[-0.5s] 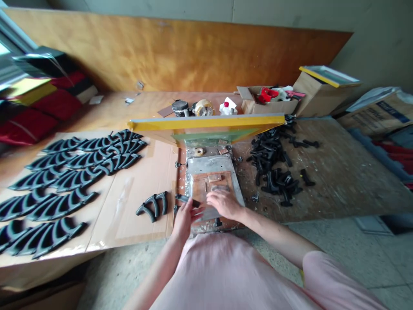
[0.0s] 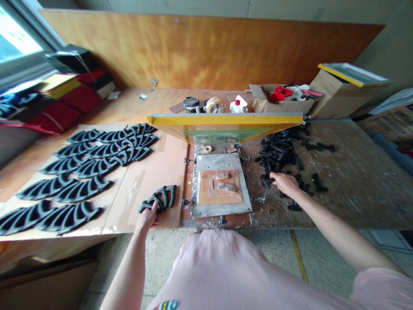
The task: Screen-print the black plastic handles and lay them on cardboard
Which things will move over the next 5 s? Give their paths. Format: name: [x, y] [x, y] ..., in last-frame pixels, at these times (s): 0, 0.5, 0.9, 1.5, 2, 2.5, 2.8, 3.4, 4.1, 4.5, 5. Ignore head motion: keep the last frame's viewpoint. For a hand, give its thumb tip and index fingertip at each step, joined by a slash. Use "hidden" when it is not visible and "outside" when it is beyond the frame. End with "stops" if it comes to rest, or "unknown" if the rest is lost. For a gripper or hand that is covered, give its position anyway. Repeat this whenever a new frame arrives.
hinged screen-printing frame: [225, 128] [225, 128] [220, 183] [220, 181] [220, 182] [228, 131] [232, 129] stops
small wooden squeegee: hidden hidden [218, 157] [224, 183] [213, 167] hidden hidden hidden hidden hidden [217, 128]
black plastic handle: [173, 195] [173, 195] [173, 195] [173, 195] [173, 195] [173, 195] [173, 195] [173, 195] [173, 191] [168, 188] [141, 174]
black plastic handle: [166, 196] [166, 196] [166, 196] [166, 196] [166, 196] [166, 196] [166, 196] [166, 196] [166, 193] [162, 186] [135, 171]
black plastic handle: [159, 201] [159, 201] [159, 201] [159, 201] [159, 201] [159, 201] [159, 201] [159, 201] [157, 198] [149, 187] [125, 170]
black plastic handle: [148, 207] [147, 208] [145, 209] [145, 209] [145, 209] [145, 209] [145, 209] [145, 209] [148, 205] [138, 189] [116, 170]
black plastic handle: [268, 180] [219, 182] hidden hidden hidden [220, 182] [211, 184] [141, 217] [143, 214] [133, 194] [123, 186]
black plastic handle: hidden hidden hidden hidden hidden hidden hidden [266, 178] [219, 181] stops
left hand: [159, 204]/[159, 215] [165, 135]/[175, 133] [188, 184]/[189, 179] [195, 189]/[191, 183] [193, 188]/[189, 181] [169, 137]/[181, 136] [210, 187]/[217, 193] [149, 211]/[156, 219] [177, 198]/[164, 198] [168, 197]/[161, 191] [138, 181]/[132, 173]
right hand: [273, 182]/[267, 179] [223, 185]/[216, 181] [243, 158]/[241, 151] [224, 187]/[224, 189] [217, 174]/[210, 163] [227, 179]/[232, 177] [217, 187]/[218, 187] [267, 177]/[265, 174] [219, 184]/[214, 180] [221, 192]/[216, 190] [227, 186]/[224, 183]

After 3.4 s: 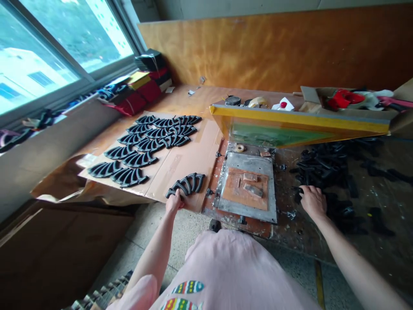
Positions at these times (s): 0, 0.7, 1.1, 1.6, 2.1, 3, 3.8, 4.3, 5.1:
hinged screen-printing frame: [287, 127] [287, 127] [287, 127] [287, 127] [287, 127] [271, 140] [271, 137] [260, 163] [246, 183]
small wooden squeegee: hidden hidden hidden [259, 128] [259, 128] [259, 128] [259, 128] [259, 128] [249, 183]
black plastic handle: [200, 182] [202, 179] [198, 175] [178, 157] stops
black plastic handle: [194, 183] [196, 179] [193, 172] [175, 154] stops
black plastic handle: [188, 184] [189, 180] [186, 170] [169, 152] [170, 155] stops
black plastic handle: [182, 187] [183, 184] [177, 169] [164, 150] [165, 155] stops
black plastic handle: [174, 193] [176, 190] [173, 172] [166, 163] [160, 155] stops
black plastic handle: [300, 193] [246, 181] [245, 183] [246, 181] [248, 181] [251, 182] [248, 183] [252, 183] [252, 183]
left hand: [179, 190]/[183, 198] [203, 186]/[193, 182] [196, 183]/[191, 176] [176, 163]/[172, 155] [203, 133]/[206, 133] [215, 131]/[222, 141] [216, 130]/[222, 138] [215, 145]/[222, 148] [221, 180]/[219, 176]
right hand: [302, 193]/[300, 189] [246, 184]/[241, 179] [246, 193]/[241, 189] [254, 188]/[252, 185] [237, 202]/[235, 187] [247, 194]/[241, 193] [246, 168]/[248, 160] unknown

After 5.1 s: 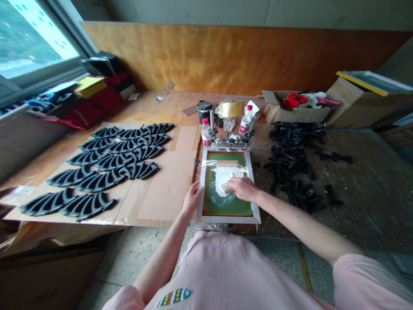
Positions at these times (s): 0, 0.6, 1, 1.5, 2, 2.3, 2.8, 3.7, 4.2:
hinged screen-printing frame: [227, 186] [228, 186] [242, 141] [240, 132] [240, 132] [240, 132] [229, 186] [228, 186] [241, 133]
small wooden squeegee: [228, 187] [224, 172] [230, 128] [230, 128] [230, 128] [230, 128] [230, 128] [225, 170] hidden
black plastic handle: [231, 186] [231, 186] [231, 186] [210, 193] [192, 195] [183, 196] [168, 198] stops
black plastic handle: hidden hidden hidden hidden [265, 180] [227, 185] hidden hidden [231, 185]
left hand: [203, 187]/[200, 183] [203, 186]/[200, 181] [187, 141]/[196, 143] [212, 192]/[215, 199] unknown
right hand: [234, 187]/[229, 188] [226, 180]/[221, 172] [251, 164]/[254, 167] [225, 193]/[227, 194] [262, 183]/[266, 181] [228, 186]/[230, 183] [244, 162]/[244, 153] [225, 179]/[223, 170] [243, 174]/[247, 176]

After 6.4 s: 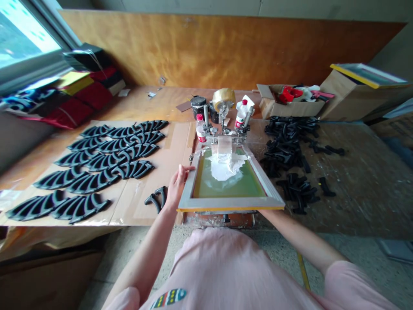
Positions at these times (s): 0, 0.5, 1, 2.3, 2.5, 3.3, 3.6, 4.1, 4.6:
hinged screen-printing frame: [227, 177] [224, 181] [224, 181] [235, 126] stops
small wooden squeegee: [225, 146] [221, 163] [224, 185] hidden hidden hidden hidden hidden hidden
black plastic handle: hidden hidden hidden [225, 178] [204, 192] [166, 200] [145, 205] stops
black plastic handle: hidden hidden hidden hidden hidden [239, 176] [232, 172] [224, 179] [223, 181]
left hand: [183, 167]/[194, 170] [199, 185]/[196, 178] [199, 185]/[197, 180] [200, 164]/[206, 166] [207, 191]/[212, 195] unknown
right hand: [231, 188]/[231, 191] [225, 168]/[224, 161] [231, 186]/[226, 187] [227, 181]/[230, 181] [218, 191]/[218, 192] [247, 173]/[241, 170] [231, 175]/[230, 171] [226, 182]/[225, 179] [226, 181]/[223, 180]

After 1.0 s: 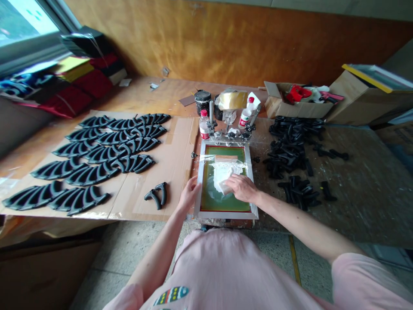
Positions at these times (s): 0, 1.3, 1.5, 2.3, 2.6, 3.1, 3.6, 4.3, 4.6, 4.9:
hinged screen-printing frame: [226, 180] [249, 127] [249, 127] [249, 127] [249, 127] [249, 127] [250, 130] [231, 180] [227, 181] [226, 182]
small wooden squeegee: [226, 185] hidden hidden hidden hidden hidden hidden [228, 149] [224, 163] [228, 188]
black plastic handle: hidden [229, 178] [208, 191] [169, 198] [147, 203] stops
black plastic handle: hidden hidden hidden [243, 175] [236, 173] [227, 179] [226, 181] hidden hidden hidden
left hand: [200, 183]/[198, 178] [204, 163]/[209, 165] [209, 190]/[213, 194] unknown
right hand: [234, 186]/[228, 187] [229, 181]/[232, 180] [220, 190]/[220, 191] [250, 174]/[243, 170] [233, 175]/[233, 170] [229, 181]/[227, 178] [228, 180]/[225, 179] [254, 168]/[252, 167] [227, 167]/[225, 158] [232, 186]/[228, 189]

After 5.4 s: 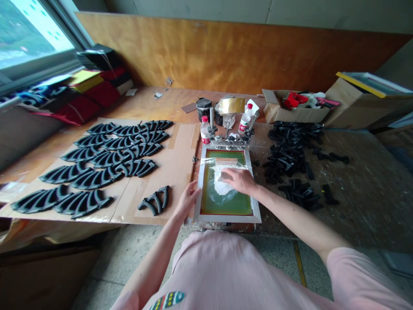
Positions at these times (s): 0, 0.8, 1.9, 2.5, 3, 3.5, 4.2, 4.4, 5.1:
hinged screen-printing frame: [226, 184] [246, 130] [246, 130] [246, 130] [246, 131] [227, 183] [226, 184] [226, 184] [242, 128]
small wooden squeegee: [225, 176] hidden hidden hidden hidden [226, 162] [225, 193] [222, 167] hidden
black plastic handle: hidden [219, 182] [132, 209] [146, 205] stops
black plastic handle: hidden hidden [256, 166] [225, 182] [227, 184] hidden hidden hidden [227, 182]
left hand: [201, 188]/[199, 182] [218, 186]/[223, 191] [140, 204]/[142, 212] [145, 199]/[144, 204] [181, 130]/[196, 140] [203, 186]/[198, 178] [202, 185]/[200, 181] [201, 184]/[198, 178] [202, 157]/[207, 161]
right hand: [225, 183]/[221, 174] [223, 187]/[225, 187] [259, 175]/[255, 167] [230, 186]/[223, 181] [230, 195]/[225, 191] [229, 166]/[229, 155] [230, 192]/[226, 192] [226, 175]/[223, 163] [231, 184]/[235, 184]

